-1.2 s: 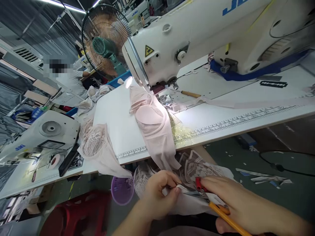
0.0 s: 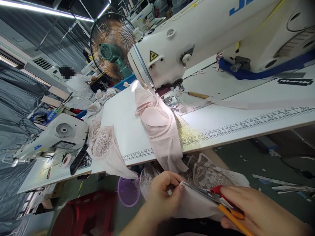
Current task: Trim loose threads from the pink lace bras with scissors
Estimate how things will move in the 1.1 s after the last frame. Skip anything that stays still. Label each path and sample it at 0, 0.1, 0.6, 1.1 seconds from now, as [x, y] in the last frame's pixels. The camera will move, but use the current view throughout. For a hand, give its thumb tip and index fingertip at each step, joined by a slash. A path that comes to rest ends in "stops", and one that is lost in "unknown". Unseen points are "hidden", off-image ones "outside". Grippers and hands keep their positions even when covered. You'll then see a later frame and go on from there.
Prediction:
red and orange handled scissors: [218, 199] [217, 199] [218, 199] [227, 185]
left hand: [180, 185]/[176, 192] [180, 186]/[176, 193] [181, 188]/[177, 194] [184, 191]/[176, 196]
right hand: [214, 214]/[230, 213] [215, 212]/[228, 213] [214, 217]/[229, 213] [224, 200]/[221, 193]

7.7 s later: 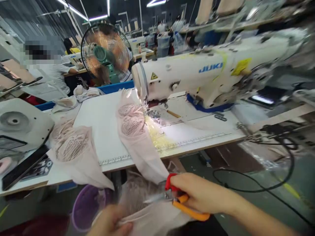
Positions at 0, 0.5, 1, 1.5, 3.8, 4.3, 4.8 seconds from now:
red and orange handled scissors: [172, 195] [164, 182] [160, 175] [153, 176] [178, 195] [184, 200] [191, 204]
pink lace bra: [160, 197] [163, 212] [170, 209] [169, 207] [163, 216] [165, 212] [165, 215]
right hand: [186, 202]/[181, 199] [171, 190]/[176, 186] [165, 187]/[169, 179] [163, 185]/[166, 179] [170, 204]/[179, 208] unknown

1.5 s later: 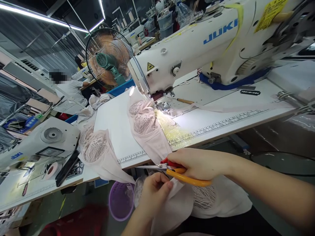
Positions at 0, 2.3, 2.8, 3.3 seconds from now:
red and orange handled scissors: [168, 168] [200, 187] [210, 192] [219, 196]
pink lace bra: [190, 199] [184, 208] [189, 204] [189, 207]
left hand: [173, 181]/[166, 188] [184, 196]/[182, 191] [161, 196]/[162, 195] [184, 213]/[179, 208]
right hand: [180, 177]/[182, 171] [191, 196]/[203, 200] unknown

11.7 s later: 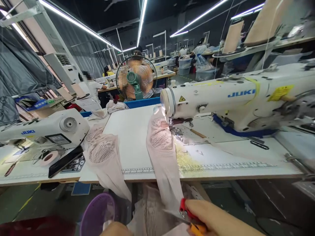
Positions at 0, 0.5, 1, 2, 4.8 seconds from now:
red and orange handled scissors: [188, 219] [185, 211] [179, 195] [173, 193] [259, 216]
pink lace bra: [155, 220] outside outside [191, 235] [210, 226]
left hand: outside [162, 230]/[165, 215] [171, 215]/[168, 214] [176, 210]/[163, 212] unknown
right hand: [195, 225]/[197, 228] [192, 219]/[197, 217] [184, 206]/[190, 201] [180, 207]/[185, 201] [254, 223]/[260, 230]

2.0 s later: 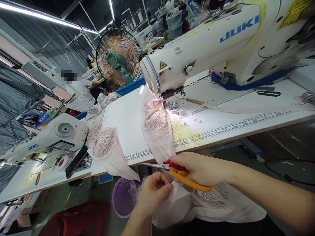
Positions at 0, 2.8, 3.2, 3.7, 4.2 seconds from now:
red and orange handled scissors: [171, 169] [262, 170] [220, 204] [227, 206] [230, 215]
pink lace bra: [192, 202] [213, 188] [205, 220] [187, 205] [200, 222]
right hand: [180, 180]/[183, 174] [257, 177]/[263, 182] [221, 208]/[225, 214] [233, 214]/[236, 217] [236, 223]/[235, 225]

